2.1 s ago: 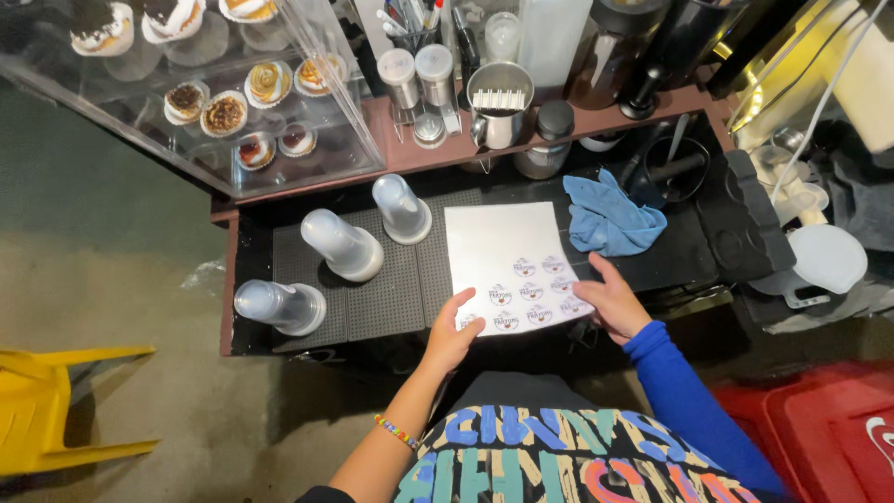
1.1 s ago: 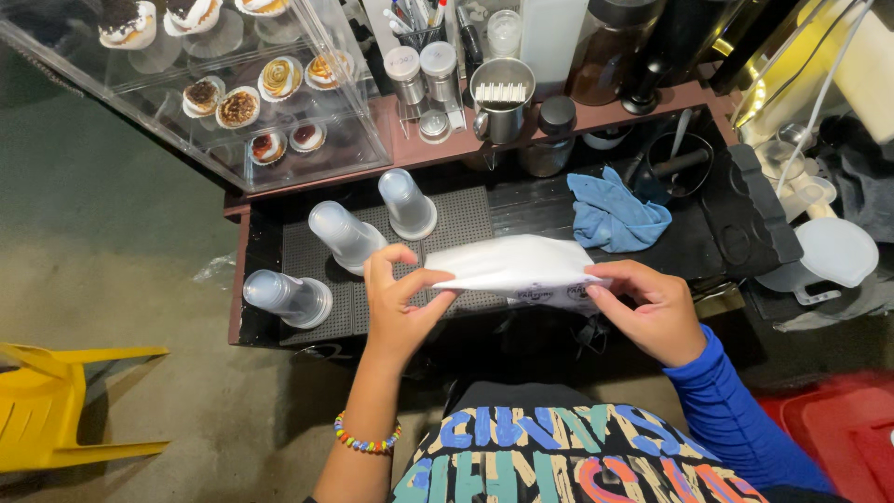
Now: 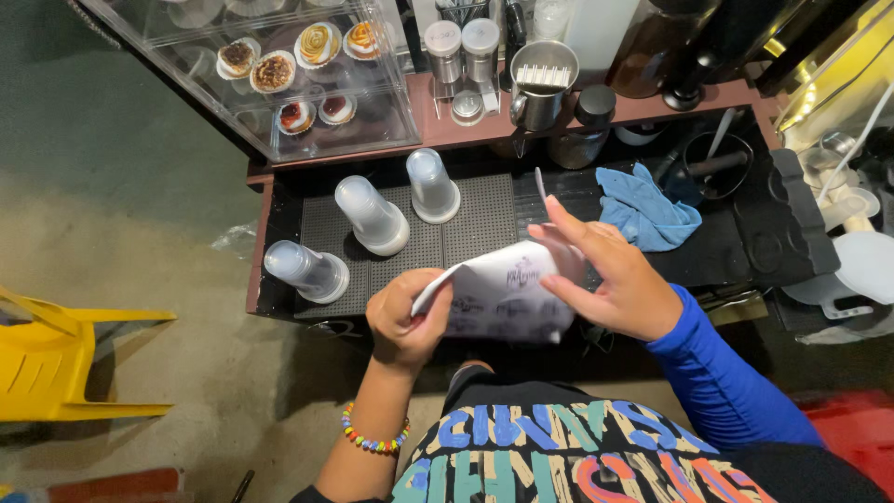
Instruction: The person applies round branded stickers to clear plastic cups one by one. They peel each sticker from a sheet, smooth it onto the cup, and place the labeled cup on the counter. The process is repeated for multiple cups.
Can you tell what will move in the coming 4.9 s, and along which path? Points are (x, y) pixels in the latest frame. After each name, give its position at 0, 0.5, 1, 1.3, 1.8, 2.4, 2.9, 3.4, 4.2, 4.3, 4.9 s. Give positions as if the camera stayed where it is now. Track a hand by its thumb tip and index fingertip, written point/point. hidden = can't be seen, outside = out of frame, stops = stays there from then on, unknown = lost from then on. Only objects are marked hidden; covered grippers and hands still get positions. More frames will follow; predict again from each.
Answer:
white sticker sheet: (503, 293) (493, 299) (531, 299) (557, 292) (561, 256) (563, 237) (551, 223) stops
stack of clear plastic cups: (433, 186) (433, 186) (433, 186) (433, 186) (428, 189) (451, 209) (454, 238) (466, 272) (417, 241) (414, 243) (414, 222)
round logo sticker: (541, 186) (531, 223) (603, 202) (586, 221) (576, 231) (577, 187) (556, 170) (568, 123) (619, 112) (586, 145) (541, 137)
round logo sticker: hidden hidden hidden hidden hidden hidden (512, 162) (471, 159) (480, 225) (488, 225) (439, 241)
left hand: (449, 281)/(437, 279) (455, 281)/(441, 279) (503, 273)/(491, 271) (528, 243)/(521, 245) (454, 209)/(411, 197) (460, 208)/(429, 190) (424, 232)/(428, 219) (446, 318)/(450, 254) (356, 242)/(464, 224) (353, 244)/(462, 222) (371, 223)/(418, 190)
right hand: (548, 289)/(552, 201) (534, 285)/(541, 240) (580, 274)/(615, 209) (591, 258)/(588, 233) (560, 304)/(575, 244) (543, 260)/(573, 203) (469, 279)/(565, 183) (486, 260)/(580, 138) (500, 233)/(614, 134) (509, 229)/(604, 143) (467, 242)/(555, 150)

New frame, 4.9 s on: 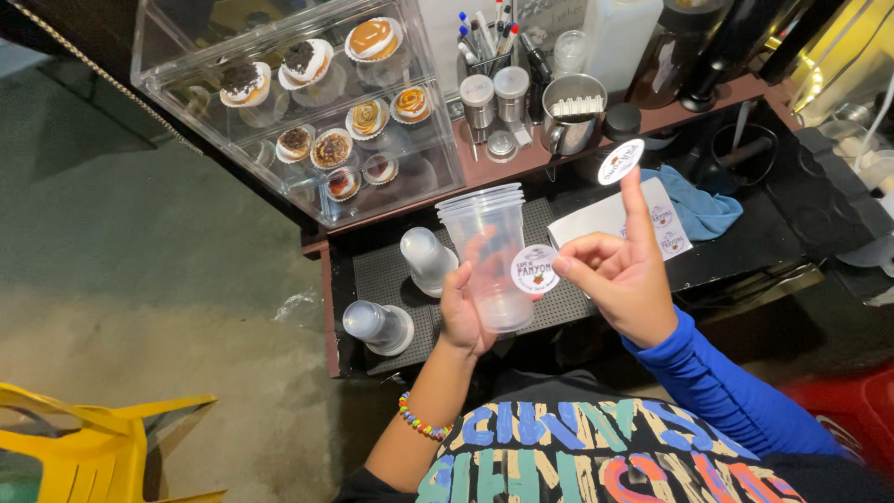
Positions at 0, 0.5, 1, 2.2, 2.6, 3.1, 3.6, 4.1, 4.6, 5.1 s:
stack of clear plastic cups: (490, 257) (477, 260) (437, 261) (341, 380) (165, 469) (257, 401) (250, 413) (373, 347) (489, 384) (533, 384)
clear plastic cup: hidden hidden hidden (432, 312) (559, 307) (519, 303) (381, 321) (376, 321) stops
round logo sticker: (620, 161) (575, 168) (531, 200) (455, 197) (486, 233) (564, 203) (338, 245) (418, 238) (517, 231) (556, 257)
round logo sticker: (535, 270) (504, 279) (470, 263) (415, 319) (541, 274) (504, 296) hidden hidden hidden hidden
left hand: (464, 265)/(492, 227) (483, 290)/(477, 229) (442, 277)/(445, 244) (332, 390)/(363, 337) outside/(188, 464) (215, 460)/(253, 401) (226, 466)/(237, 420) (367, 382)/(329, 327) (527, 408)/(522, 354) (571, 431)/(558, 376)
right hand: (565, 265)/(630, 169) (529, 274)/(588, 176) (502, 301)/(537, 205) (459, 275)/(481, 178) (525, 258)/(515, 226) (523, 277)/(567, 204) (373, 340)/(340, 257) (438, 328)/(429, 237) (541, 349)/(530, 247) (580, 362)/(574, 276)

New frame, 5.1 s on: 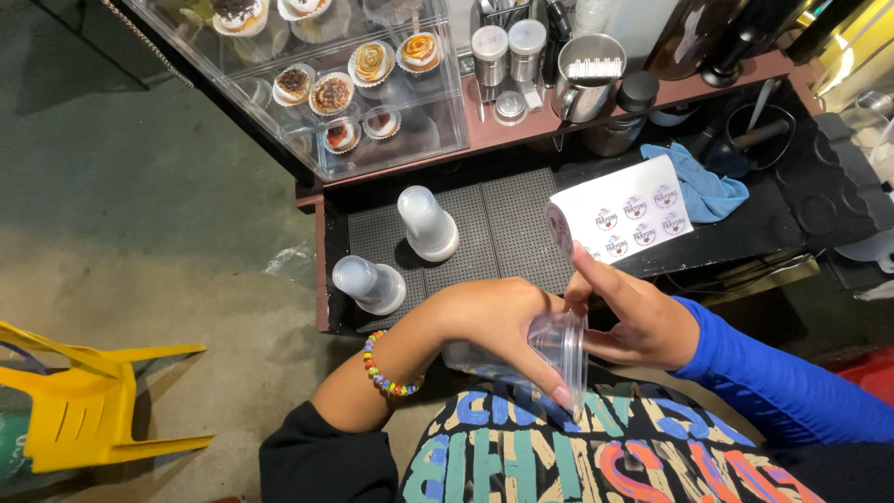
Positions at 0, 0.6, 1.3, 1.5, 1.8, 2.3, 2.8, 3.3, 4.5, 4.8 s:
stack of clear plastic cups: (522, 355) (541, 371) (540, 342) (514, 285) (431, 229) (461, 211) (455, 211) (430, 218) (194, 332) (390, 312)
clear plastic cup: hidden hidden hidden (522, 302) (478, 259) (494, 255) (489, 254) (473, 265) (370, 295) (360, 273)
round logo sticker: (559, 228) (558, 240) (583, 129) (571, 117) (571, 205) (513, 261) (492, 260) (472, 273) hidden hidden
left hand: (556, 405)/(548, 350) (564, 411)/(559, 373) (530, 378)/(583, 286) (511, 329)/(527, 244) (420, 242)/(438, 194) (446, 225)/(472, 177) (442, 223)/(466, 174) (423, 238)/(455, 175) (156, 381)/(163, 315) (409, 344)/(410, 272)
right hand: (571, 338)/(575, 248) (598, 366)/(580, 255) (578, 299)/(589, 151) (594, 234)/(591, 121) (586, 199)/(577, 174) (527, 255)/(545, 142) (508, 254)/(535, 136) (492, 266)/(550, 130) (367, 315)/(322, 256) (449, 307)/(429, 217)

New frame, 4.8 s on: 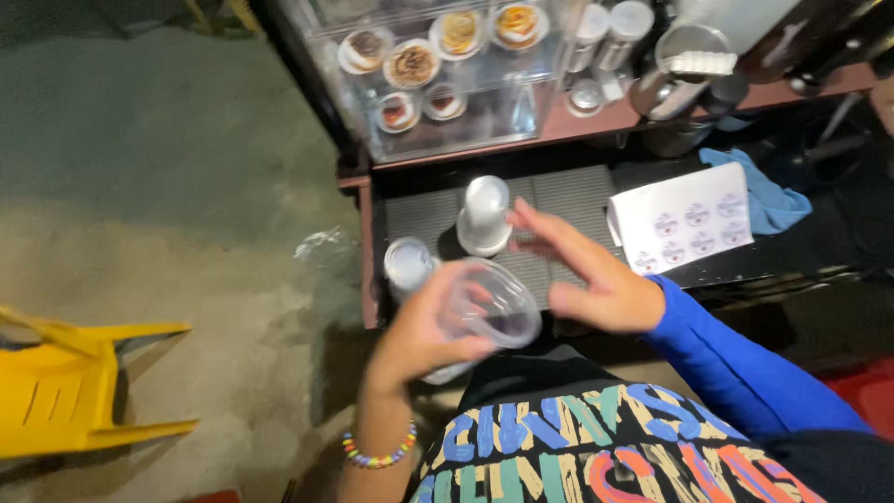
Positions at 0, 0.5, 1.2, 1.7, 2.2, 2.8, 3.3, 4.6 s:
white sticker sheet: (682, 218) (682, 218) (684, 229) (810, 243) (837, 341) (741, 351) (838, 342) (755, 187)
stack of clear plastic cups: (475, 314) (554, 236) (541, 220) stops
clear plastic cup: hidden (746, 213) (605, 247) stops
round logo sticker: hidden hidden hidden hidden outside (883, 427) outside outside
left hand: (485, 349)/(480, 270) (576, 262)/(544, 206) (517, 268)/(490, 255) (823, 276)/(856, 190) (870, 339)/(849, 303) (806, 284)/(763, 292) (823, 320)/(817, 290) (774, 157)/(757, 136)
right hand: (545, 317)/(520, 215) (764, 249)/(820, 162) (728, 205)/(769, 158) (824, 258)/(855, 217) outside outside (881, 330)/outside (868, 230)/outside

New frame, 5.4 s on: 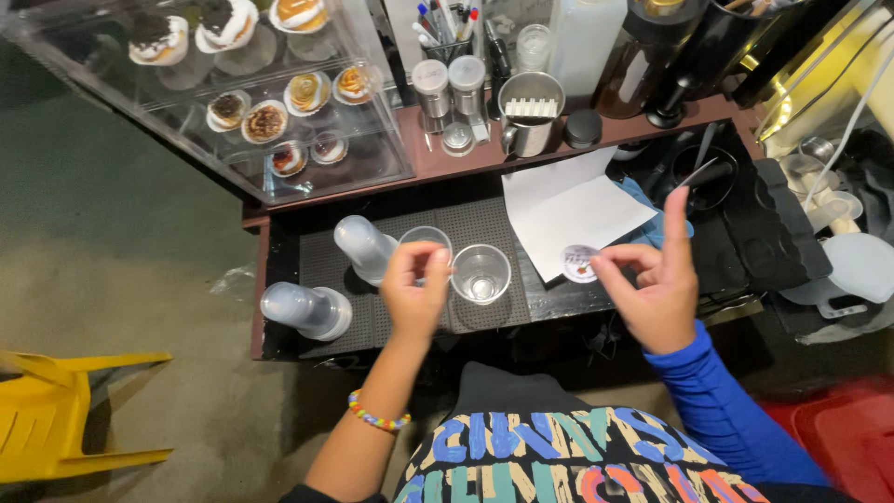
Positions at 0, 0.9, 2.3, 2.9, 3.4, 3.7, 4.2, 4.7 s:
clear plastic cup: (481, 275) (536, 304) (483, 271) (502, 293) (433, 254) (378, 255) (303, 299) (304, 300)
round logo sticker: (698, 173) (689, 251) (646, 218) (627, 202) (521, 242) (396, 220) (252, 240) (462, 255)
round logo sticker: (581, 263) (586, 315) (494, 311) (498, 314) (439, 263) (352, 247) hidden hidden
left hand: (445, 256)/(440, 254) (515, 301)/(538, 277) (482, 311)/(469, 234) (468, 305)/(504, 254) (400, 266)/(415, 230) (340, 296)/(397, 270) (415, 350)/(405, 345) (453, 292)/(405, 249)
right hand: (598, 264)/(681, 193) (606, 323)/(694, 255) (512, 306)/(629, 241) (509, 313)/(626, 207) (432, 385)/(482, 274) (372, 315)/(360, 243) (293, 308)/(262, 253) (478, 260)/(493, 190)

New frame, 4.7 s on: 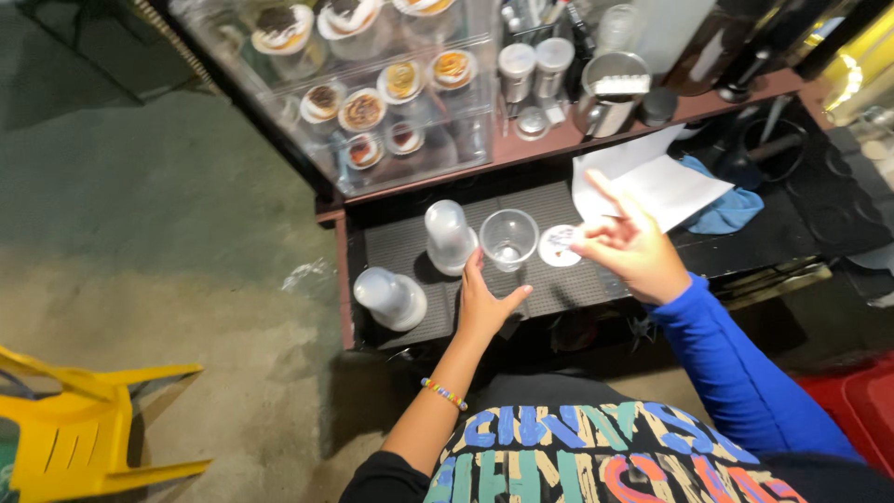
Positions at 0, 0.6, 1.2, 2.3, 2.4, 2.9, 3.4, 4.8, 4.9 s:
white sticker sheet: (651, 182) (651, 182) (651, 182) (651, 182) (651, 182) (651, 182) (664, 187) (612, 272) (607, 269)
stack of clear plastic cups: (508, 240) (580, 258) (589, 258) (513, 249) (462, 249) (393, 294) stops
round logo sticker: (560, 246) (614, 268) (605, 269) (502, 244) (457, 240) hidden hidden hidden hidden
left hand: (528, 287)/(476, 247) (562, 251)/(578, 233) (582, 267)/(581, 227) (469, 245)/(520, 232) (445, 276)/(505, 256) (511, 327)/(520, 314) (554, 282)/(562, 291) (543, 236)/(550, 241) (549, 240)/(554, 245)
right hand: (580, 250)/(591, 180) (632, 268)/(660, 194) (624, 266)/(656, 178) (533, 314)/(530, 229) (500, 296)/(492, 230) (445, 275)/(430, 221) (591, 184)/(578, 171) (621, 270)/(621, 246) (620, 258)/(627, 224)

